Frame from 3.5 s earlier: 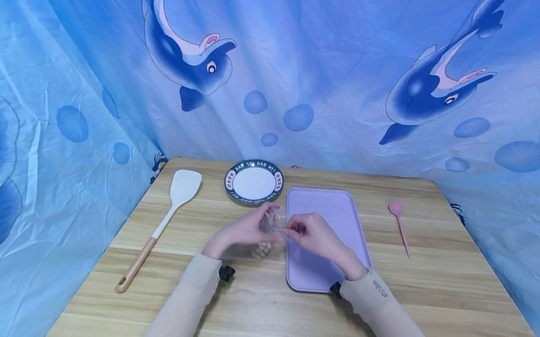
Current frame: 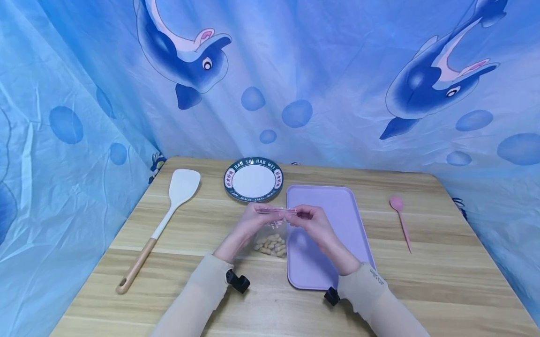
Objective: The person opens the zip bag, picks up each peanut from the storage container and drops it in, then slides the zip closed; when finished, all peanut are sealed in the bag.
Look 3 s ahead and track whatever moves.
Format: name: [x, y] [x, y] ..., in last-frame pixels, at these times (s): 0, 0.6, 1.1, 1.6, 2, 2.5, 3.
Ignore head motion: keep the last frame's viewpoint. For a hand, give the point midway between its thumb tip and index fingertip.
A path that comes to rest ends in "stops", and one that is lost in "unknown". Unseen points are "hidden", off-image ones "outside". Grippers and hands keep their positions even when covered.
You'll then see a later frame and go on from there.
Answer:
clear zip bag with peanuts: [273, 234] [272, 234] [272, 234] [274, 231] [275, 230] [275, 227] [274, 223]
left hand: [279, 215] [279, 215] [278, 216] [269, 212] [262, 209] [258, 208] [256, 203]
right hand: [283, 217] [283, 217] [284, 218] [289, 215] [291, 214] [292, 212] [292, 207]

